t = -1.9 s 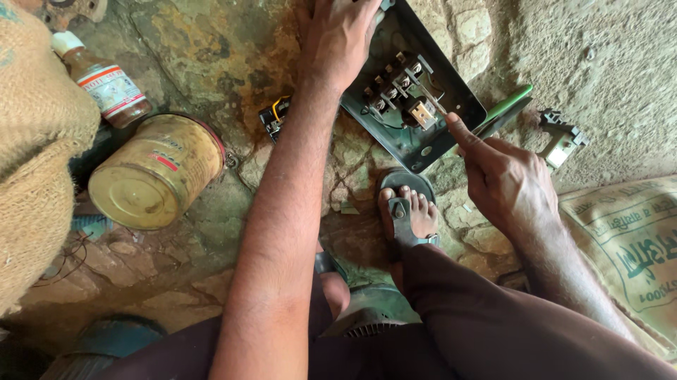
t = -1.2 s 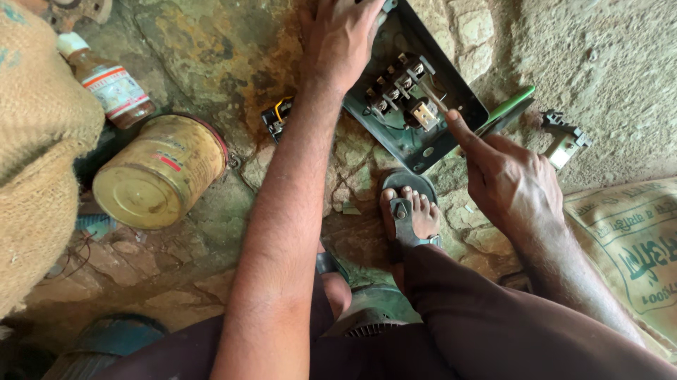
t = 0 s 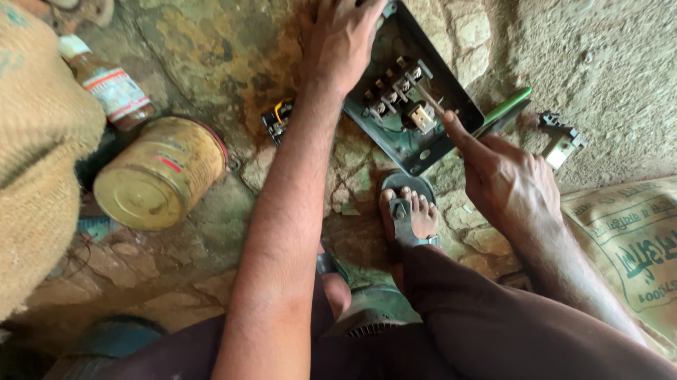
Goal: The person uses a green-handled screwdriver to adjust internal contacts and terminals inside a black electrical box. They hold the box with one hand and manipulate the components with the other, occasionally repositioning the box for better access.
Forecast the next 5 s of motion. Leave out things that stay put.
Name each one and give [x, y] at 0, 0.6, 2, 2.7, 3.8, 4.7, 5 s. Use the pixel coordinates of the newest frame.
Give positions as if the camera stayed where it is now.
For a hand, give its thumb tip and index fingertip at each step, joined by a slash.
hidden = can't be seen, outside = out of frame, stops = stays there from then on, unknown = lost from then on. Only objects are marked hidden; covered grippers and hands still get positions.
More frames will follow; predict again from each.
green-handled screwdriver: [439, 110] [443, 114] [433, 101] [432, 102] [424, 105] [435, 117] [444, 122]
right hand: [470, 149]/[444, 111] [469, 152]/[446, 113] [479, 144]/[443, 107] [476, 143]/[438, 107] [473, 151]/[434, 117] [478, 154]/[443, 119] [467, 160]/[448, 124]

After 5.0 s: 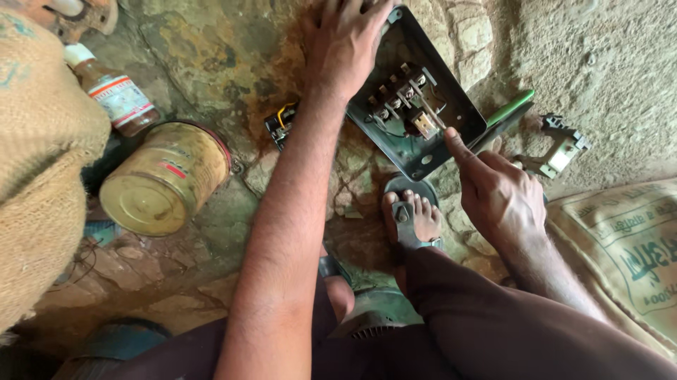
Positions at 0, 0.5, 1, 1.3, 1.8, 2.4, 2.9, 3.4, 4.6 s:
green-handled screwdriver: [442, 126] [441, 119] [441, 119] [442, 123] [435, 116] [462, 108] [475, 112] [467, 122] [447, 123]
right hand: [465, 164]/[447, 128] [474, 160]/[447, 126] [469, 158]/[445, 122] [471, 161]/[446, 124] [471, 164]/[441, 123] [469, 151]/[472, 114] [475, 149]/[484, 113] [475, 138]/[480, 134] [458, 133]/[460, 129]

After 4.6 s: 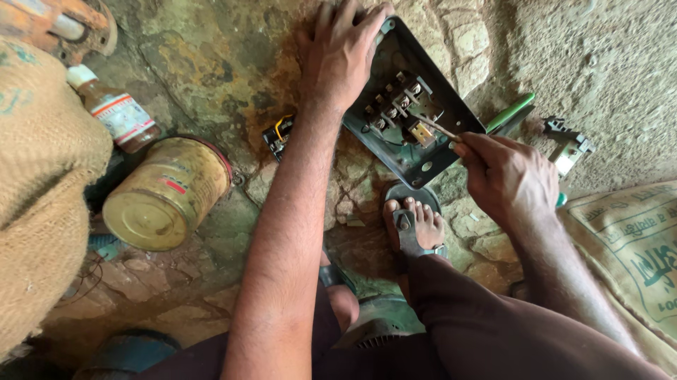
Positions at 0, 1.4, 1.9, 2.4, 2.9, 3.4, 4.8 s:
green-handled screwdriver: [451, 135] [460, 125] [458, 123] [455, 118] [457, 121] [464, 123] [445, 117]
right hand: [462, 145]/[464, 140] [469, 139]/[474, 131] [467, 135]/[472, 129] [469, 130]/[471, 125] [467, 128]/[472, 122] [475, 136]/[480, 134] [456, 144]/[452, 113]

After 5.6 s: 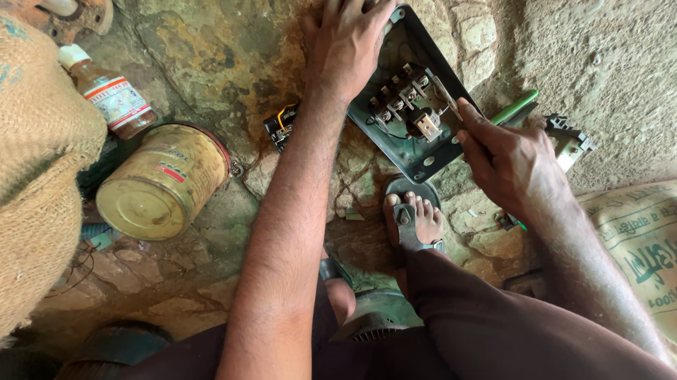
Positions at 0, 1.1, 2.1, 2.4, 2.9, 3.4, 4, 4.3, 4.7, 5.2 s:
green-handled screwdriver: [455, 109] [454, 103] [459, 123] [445, 126] [445, 124] [442, 117] [449, 123] [446, 120] stops
right hand: [464, 138]/[462, 105] [469, 128]/[463, 101] [471, 137]/[464, 108] [460, 160]/[454, 129] [454, 152]/[453, 122] [452, 147]/[448, 116] [458, 152]/[457, 119] [456, 150]/[453, 120] stops

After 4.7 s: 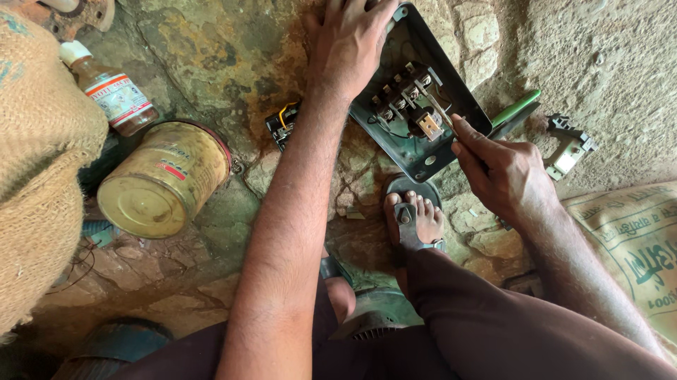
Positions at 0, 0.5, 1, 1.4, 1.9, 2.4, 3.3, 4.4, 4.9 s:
green-handled screwdriver: [447, 120] [443, 118] [445, 120] [441, 113] [444, 110] [438, 107] [469, 107] [421, 113] [421, 117]
right hand: [456, 150]/[455, 117] [455, 149]/[452, 117] [453, 147]/[450, 114] [452, 145]/[448, 113] [456, 144]/[452, 113] [449, 140]/[444, 107] [468, 130]/[474, 116] [448, 148]/[429, 118] [451, 151]/[427, 117]

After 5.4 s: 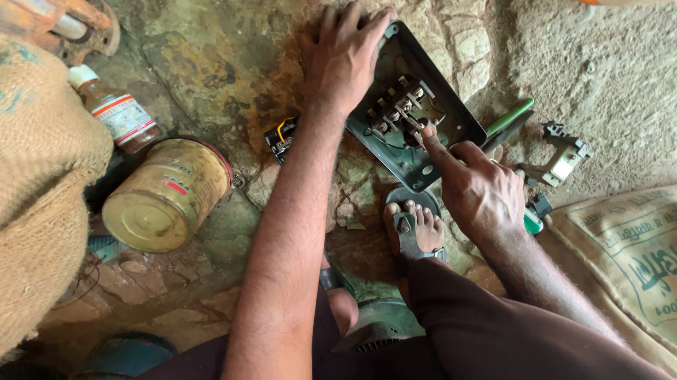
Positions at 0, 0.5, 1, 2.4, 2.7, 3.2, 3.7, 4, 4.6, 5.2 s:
right hand: [457, 161]/[424, 127] [455, 155]/[420, 123] [453, 155]/[418, 121] [446, 157]/[415, 118] [446, 155]/[416, 117] [443, 155]/[418, 120] [447, 157]/[420, 120] [450, 158]/[418, 122] [450, 157]/[418, 120] [456, 170]/[413, 134]

